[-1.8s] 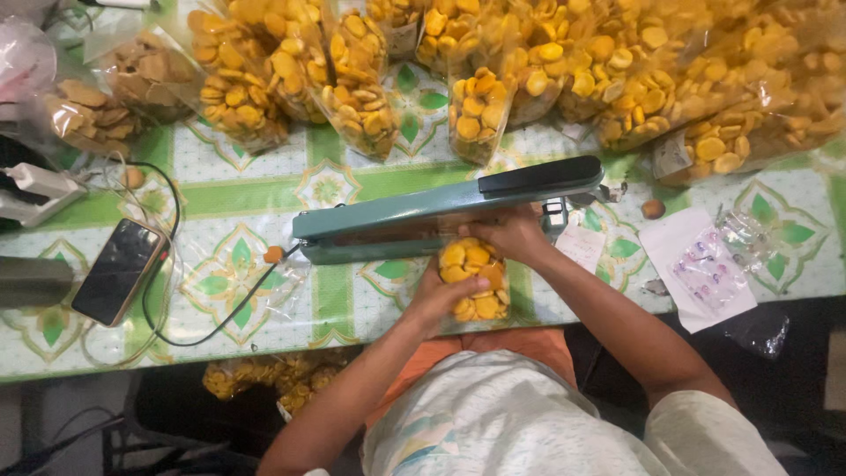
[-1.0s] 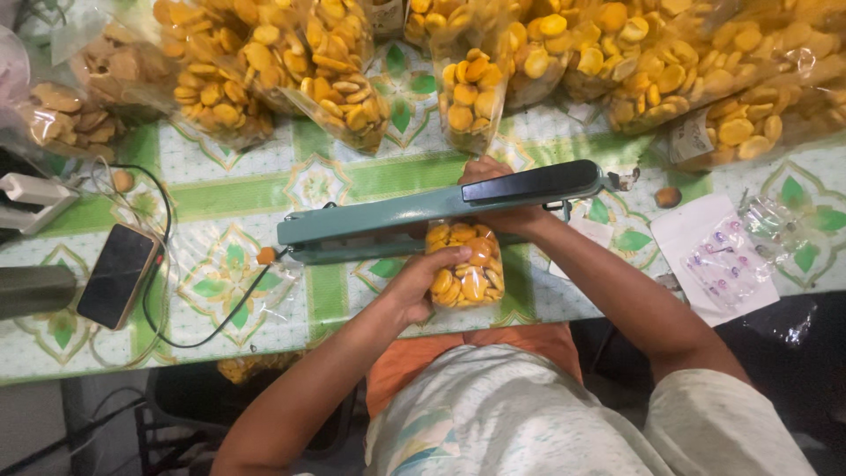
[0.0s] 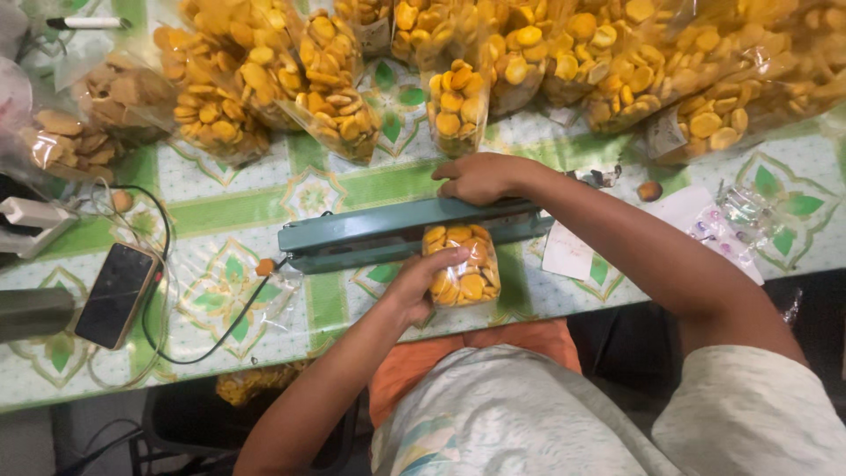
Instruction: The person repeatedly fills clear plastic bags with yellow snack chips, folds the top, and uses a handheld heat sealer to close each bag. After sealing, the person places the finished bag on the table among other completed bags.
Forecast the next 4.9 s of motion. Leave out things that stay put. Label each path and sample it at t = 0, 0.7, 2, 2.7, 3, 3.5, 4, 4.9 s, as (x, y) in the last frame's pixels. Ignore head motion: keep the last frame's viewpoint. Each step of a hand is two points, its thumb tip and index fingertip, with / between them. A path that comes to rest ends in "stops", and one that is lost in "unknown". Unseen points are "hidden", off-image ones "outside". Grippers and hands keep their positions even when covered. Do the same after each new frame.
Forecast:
right hand: (442, 193)/(437, 178) (439, 202)/(433, 198) (416, 180)/(434, 173) stops

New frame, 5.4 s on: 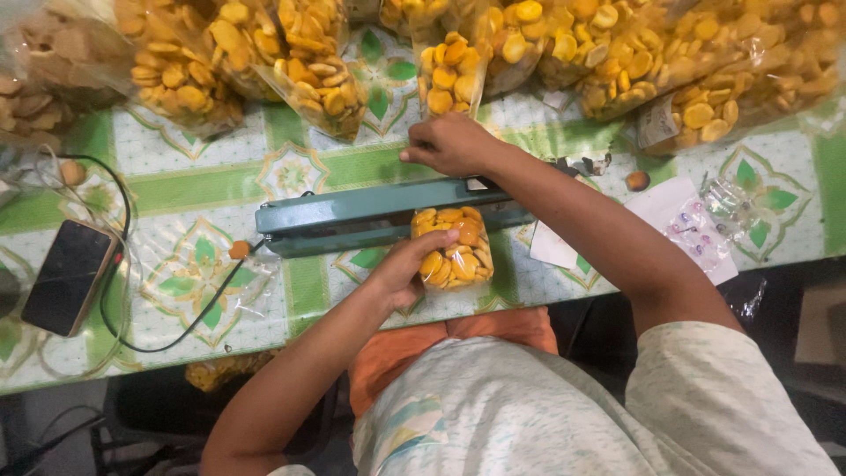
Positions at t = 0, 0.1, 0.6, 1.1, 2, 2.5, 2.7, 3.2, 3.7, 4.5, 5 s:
teal heat sealer: (403, 214) (403, 213) (404, 214) (410, 195) stops
clear bag of yellow chips: (452, 247) (452, 247) (452, 249) (452, 242) (451, 246) (450, 247) (453, 253) (450, 282) (446, 286) (261, 386) hidden
left hand: (451, 232)/(467, 235) (451, 233)/(467, 234) (451, 235)/(469, 233) (453, 235)/(466, 231) (453, 235)/(463, 228) (451, 238)/(463, 231) (456, 244)/(466, 233) (443, 290)/(441, 281) (437, 288)/(426, 290) (224, 399)/(231, 396) (297, 266)/(301, 266)
right hand: (404, 157)/(420, 150) (404, 160)/(421, 151) (390, 142)/(410, 134) (492, 174)/(491, 161) (422, 192)/(428, 181) (473, 173)/(475, 173) (450, 202)/(451, 188) (460, 286)/(455, 274) (464, 276)/(486, 271) (424, 326)/(417, 319) (464, 309)/(458, 298)

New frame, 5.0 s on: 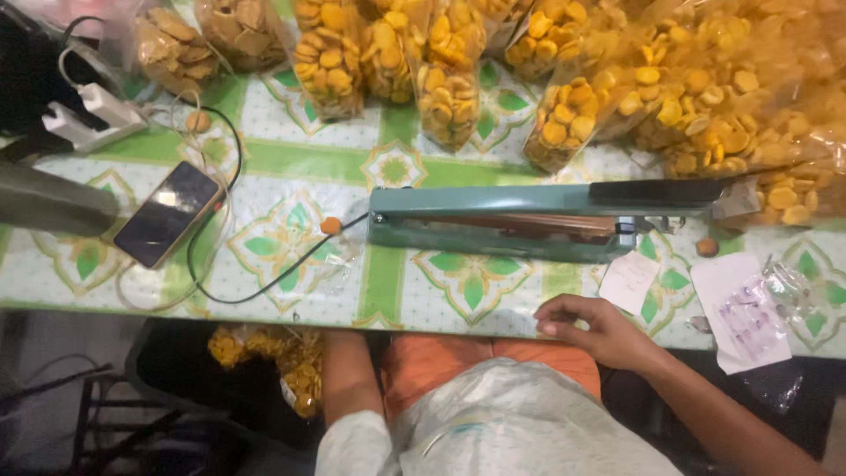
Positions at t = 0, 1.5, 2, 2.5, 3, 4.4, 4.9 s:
clear bag of yellow chips: (447, 100) (513, 259) (521, 266) (503, 264) (518, 272) (525, 264) (528, 273)
left hand: (358, 272)/(360, 274) (531, 305)/(468, 248) (526, 300)/(477, 238) (530, 303)/(478, 245) (536, 311)/(490, 244) (543, 308)/(483, 240) (523, 310)/(480, 240)
right hand: (546, 330)/(538, 321) (568, 305)/(549, 266) (578, 325)/(583, 317) (524, 290)/(526, 282) (533, 309)/(524, 283) (571, 335)/(573, 328) (583, 343)/(575, 307)

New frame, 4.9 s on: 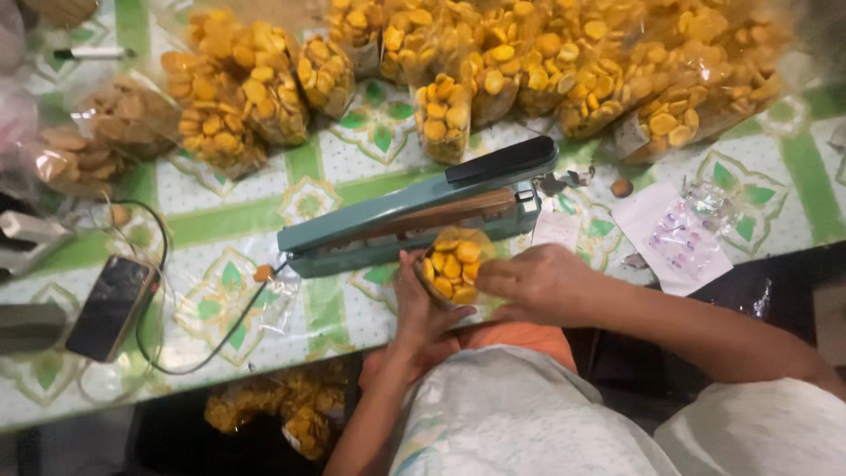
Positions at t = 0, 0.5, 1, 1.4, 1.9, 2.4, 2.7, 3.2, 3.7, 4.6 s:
clear bag of yellow chips: (455, 266) (455, 263) (452, 255) (460, 259) (434, 272) (427, 281) (427, 283) (441, 270) (436, 275) (449, 280)
left hand: (471, 301)/(403, 249) (464, 316)/(398, 252) (440, 280)/(413, 224) (481, 299)/(414, 238) (427, 273)/(402, 240) (385, 267)/(387, 249) (382, 268)/(386, 250) (412, 294)/(404, 252) (398, 266)/(410, 252) (418, 268)/(422, 258)
right hand: (503, 314)/(487, 284) (517, 300)/(513, 273) (510, 230)/(483, 204) (538, 226)/(505, 222) (475, 308)/(469, 280) (469, 322)/(465, 278) (469, 334)/(465, 287) (480, 248)/(458, 232) (464, 247)/(452, 239) (466, 259)/(462, 254)

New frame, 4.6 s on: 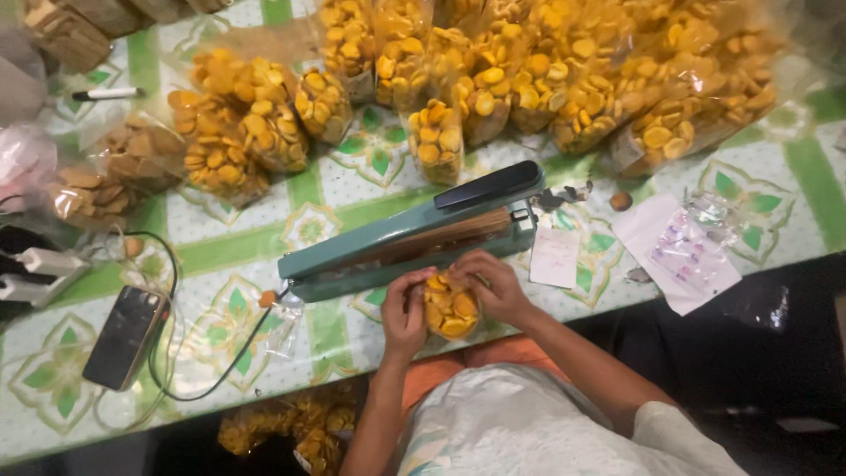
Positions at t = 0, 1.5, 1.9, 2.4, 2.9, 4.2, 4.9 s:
clear bag of yellow chips: (449, 304) (448, 292) (450, 289) (454, 287) (456, 283) (455, 277) (457, 296)
left hand: (419, 292)/(422, 283) (448, 304)/(438, 304) (444, 298)/(438, 290) (428, 288)/(432, 282) (445, 293)/(439, 287) (442, 281)/(419, 258) (444, 286)/(427, 259)
right hand: (467, 282)/(463, 277) (470, 310)/(475, 289) (465, 292)/(466, 280) (466, 286)/(464, 278) (469, 288)/(468, 277) (466, 281)/(464, 275) (462, 286)/(457, 280)

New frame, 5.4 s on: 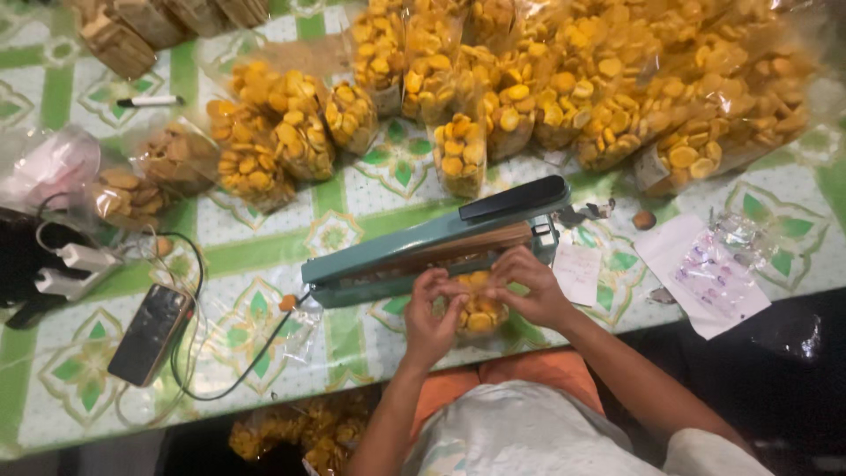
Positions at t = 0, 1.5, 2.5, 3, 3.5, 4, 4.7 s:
clear bag of yellow chips: (477, 303) (469, 302) (467, 308) (466, 291) stops
left hand: (461, 291)/(442, 269) (457, 296)/(458, 289) (489, 337)/(446, 281) (469, 287)/(465, 271) (463, 277)/(468, 271) stops
right hand: (494, 292)/(496, 281) (477, 301)/(480, 289) (467, 290)/(465, 286) (453, 242)/(454, 234) (455, 242)/(459, 233) (461, 235)/(465, 218) (449, 201)/(472, 207)

